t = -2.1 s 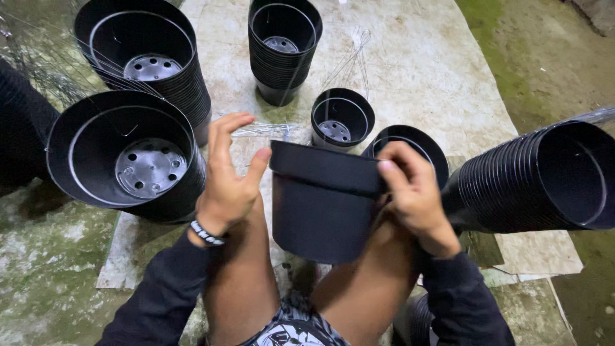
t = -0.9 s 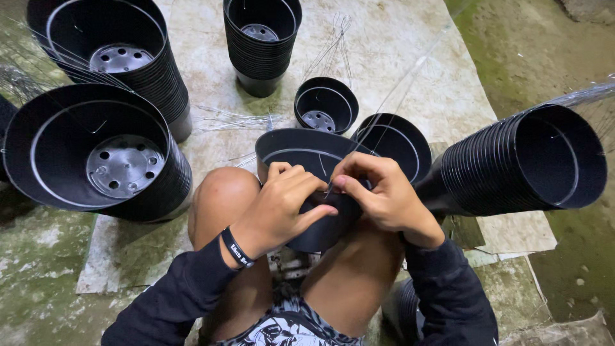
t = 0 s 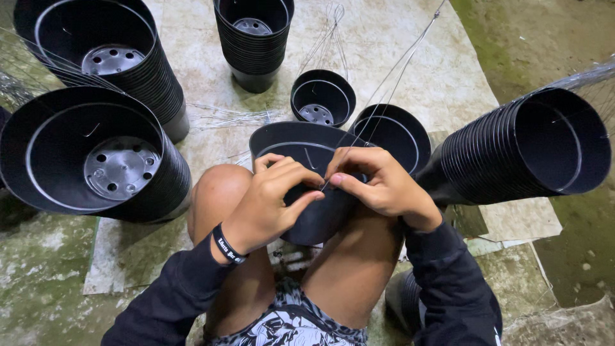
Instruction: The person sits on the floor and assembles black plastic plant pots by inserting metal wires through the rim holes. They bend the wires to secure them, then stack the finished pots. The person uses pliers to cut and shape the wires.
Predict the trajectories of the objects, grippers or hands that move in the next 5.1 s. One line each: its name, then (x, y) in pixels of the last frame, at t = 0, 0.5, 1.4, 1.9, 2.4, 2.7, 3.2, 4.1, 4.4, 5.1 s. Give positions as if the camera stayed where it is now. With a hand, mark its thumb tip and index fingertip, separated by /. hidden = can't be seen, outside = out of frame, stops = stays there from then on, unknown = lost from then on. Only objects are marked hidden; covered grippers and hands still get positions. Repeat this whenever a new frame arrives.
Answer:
black plastic pot with wire hanger: (309, 179) (310, 179) (313, 179) (313, 179) (313, 181) (309, 180) (313, 175) (312, 188) (323, 156) (284, 165)
left hand: (320, 197)/(317, 187) (311, 200)/(321, 191) (323, 180)/(317, 177) (319, 180)/(316, 179) (319, 180)/(315, 179) (318, 176)/(315, 177) (318, 178)/(315, 180) (286, 172)/(292, 127) (252, 152)/(263, 105) (284, 156)/(286, 151)
right hand: (335, 181)/(333, 182) (322, 167)/(328, 171) (319, 206)/(330, 178) (328, 192)/(325, 184) (319, 188)/(319, 190) (332, 179)/(332, 175) (316, 195)/(322, 183) (361, 139)/(361, 137) (402, 90)/(399, 98) (290, 176)/(277, 149)

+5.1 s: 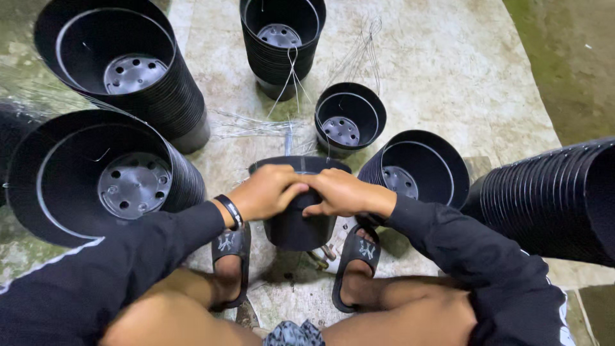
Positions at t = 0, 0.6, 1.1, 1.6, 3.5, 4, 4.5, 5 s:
black plastic pot with wire hanger: (300, 200) (289, 208) (293, 190) (371, 91) (353, 112) stops
left hand: (301, 190)/(304, 183) (265, 67)/(275, 78) (295, 52)/(299, 66) (343, 18)/(343, 12) unknown
right hand: (305, 214)/(294, 182) (304, 248)/(292, 227) (296, 230)/(283, 221) (357, 141)/(349, 126) (324, 146)/(330, 145) (327, 147)/(331, 146) (304, 185)/(302, 182) (281, 209)/(282, 199)

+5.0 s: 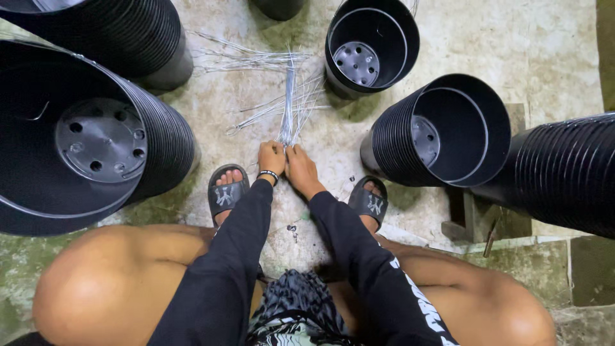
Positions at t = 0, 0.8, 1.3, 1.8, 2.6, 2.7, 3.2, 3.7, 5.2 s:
thin metal wire hanger: hidden hidden (298, 185) (304, 153) (291, 66) (295, 66) (311, 92) (325, 118) (316, 127)
left hand: (282, 137)/(280, 140) (274, 162)/(272, 167) (312, 216)/(310, 219) (317, 195)/(315, 189) (328, 106)/(330, 107) (333, 99)/(334, 100) (343, 121)/(344, 119) (341, 118)/(342, 127) (283, 98)/(286, 100)
right hand: (283, 162)/(284, 150) (283, 157)/(277, 151) (289, 145)/(280, 153) (301, 130)/(296, 128) (333, 122)/(340, 99) (346, 141)/(349, 122) (361, 139)/(359, 127) (360, 151)/(360, 132) (376, 159)/(376, 147)

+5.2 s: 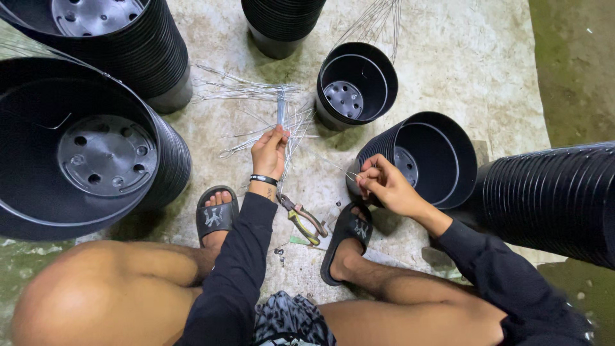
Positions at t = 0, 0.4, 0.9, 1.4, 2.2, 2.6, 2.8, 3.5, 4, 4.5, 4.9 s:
thin metal wire hanger: (309, 152) (298, 148) (297, 146) (289, 152) (317, 178) (315, 174) (316, 175) (317, 179) (316, 187) stops
left hand: (279, 125)/(282, 127) (255, 116)/(257, 115) (245, 112)/(247, 113) (247, 113)/(246, 116) (347, 172)/(346, 170) (350, 161)/(351, 156) (347, 159)/(349, 159) (351, 172)/(348, 171) (348, 189)/(345, 186) (345, 185)/(341, 184) (340, 185)/(336, 184)
right hand: (364, 181)/(364, 171) (376, 177)/(376, 172) (378, 200)/(379, 191) (364, 220)/(356, 207) (351, 174)/(353, 166) (365, 154)/(369, 152) (366, 153)/(372, 153) (354, 166)/(353, 177) (354, 188)/(356, 203) (351, 188)/(355, 199) (350, 186)/(355, 196)

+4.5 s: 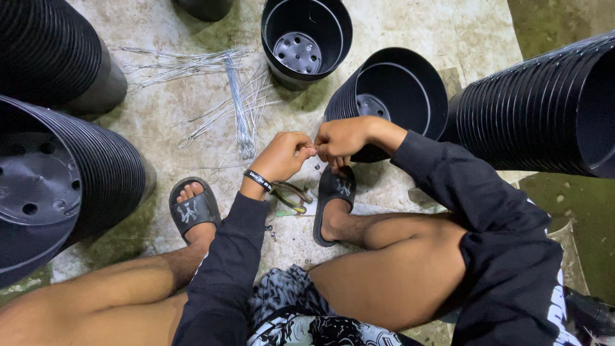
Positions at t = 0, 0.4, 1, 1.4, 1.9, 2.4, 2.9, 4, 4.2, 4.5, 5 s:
thin metal wire hanger: (283, 160) (281, 161) (279, 160) (279, 160) (272, 161) (257, 164) (271, 116) (256, 92) (254, 129) (258, 131) (260, 126)
left hand: (314, 150)/(310, 150) (309, 151)/(305, 150) (310, 151)/(305, 150) (309, 153)/(304, 150) (299, 149)/(296, 148) (285, 135)/(282, 136) (276, 123)/(277, 124) (219, 66)/(205, 42) (220, 85)/(200, 50) (227, 92)/(222, 70) (251, 107)/(255, 86)
right hand: (322, 151)/(328, 161) (320, 150)/(327, 159) (316, 150)/(323, 159) (313, 151)/(320, 160) (302, 151)/(306, 149) (295, 131)/(299, 130) (291, 81)/(293, 83) (289, 131)/(302, 140) (287, 168)/(299, 174) (292, 172)/(302, 180) (281, 156)/(282, 137)

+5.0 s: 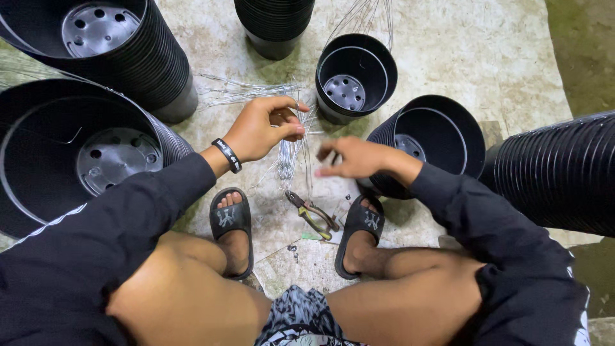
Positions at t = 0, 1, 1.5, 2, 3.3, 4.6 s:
thin metal wire hanger: (306, 146) (311, 144) (309, 139) (308, 137) (319, 135) (314, 129)
left hand: (301, 129)/(307, 113) (307, 137)/(314, 123) (300, 137)/(308, 124) (303, 126)/(299, 131) (318, 135)/(316, 132) (309, 119)/(311, 116)
right hand: (319, 176)/(321, 160) (311, 147)/(312, 151) (316, 143)/(321, 144) (314, 143)/(319, 145) (322, 130)/(323, 126) (321, 126)/(321, 128)

